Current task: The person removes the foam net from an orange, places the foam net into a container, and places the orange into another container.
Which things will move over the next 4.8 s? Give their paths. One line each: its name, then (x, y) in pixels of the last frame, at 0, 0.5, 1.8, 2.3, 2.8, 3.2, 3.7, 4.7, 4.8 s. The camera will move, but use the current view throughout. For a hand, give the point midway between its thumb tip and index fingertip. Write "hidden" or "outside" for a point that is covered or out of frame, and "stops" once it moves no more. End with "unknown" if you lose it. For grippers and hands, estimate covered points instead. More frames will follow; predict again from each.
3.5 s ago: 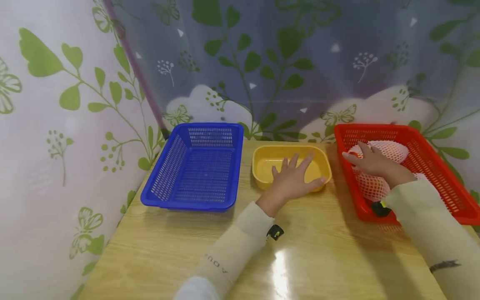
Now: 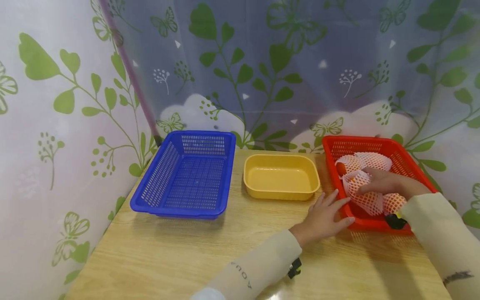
orange: (365, 193) (361, 191) (314, 183) (291, 197) (277, 218) (276, 228) (276, 229) stops
white foam net: (363, 193) (361, 191) (314, 187) (290, 200) (277, 221) (276, 230) stops
left hand: (346, 204) (339, 194) (298, 170) (280, 187) (270, 208) (273, 217) stops
right hand: (353, 181) (351, 179) (310, 177) (289, 192) (275, 211) (274, 220) (273, 220) (274, 217) (275, 217)

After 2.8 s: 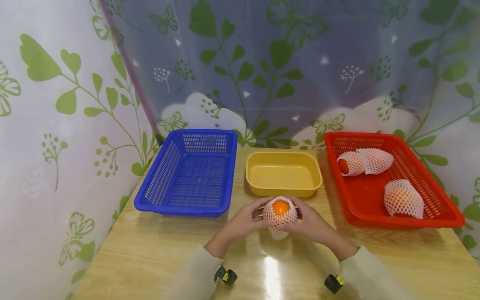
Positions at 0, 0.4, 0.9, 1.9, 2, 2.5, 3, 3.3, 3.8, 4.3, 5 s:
orange: (280, 215) (279, 225) (279, 226) (279, 229) stops
white foam net: (280, 218) (279, 228) stops
left hand: (273, 206) (276, 214) stops

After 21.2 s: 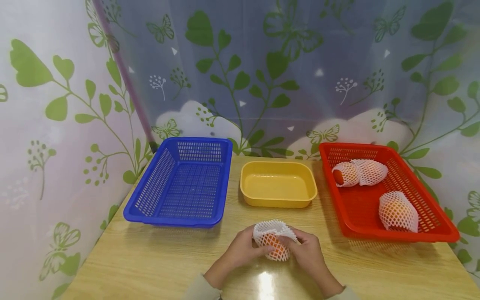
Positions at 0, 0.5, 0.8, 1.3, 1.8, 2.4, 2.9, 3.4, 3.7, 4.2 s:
white foam net: (275, 238) (275, 235) (274, 235) (276, 232) stops

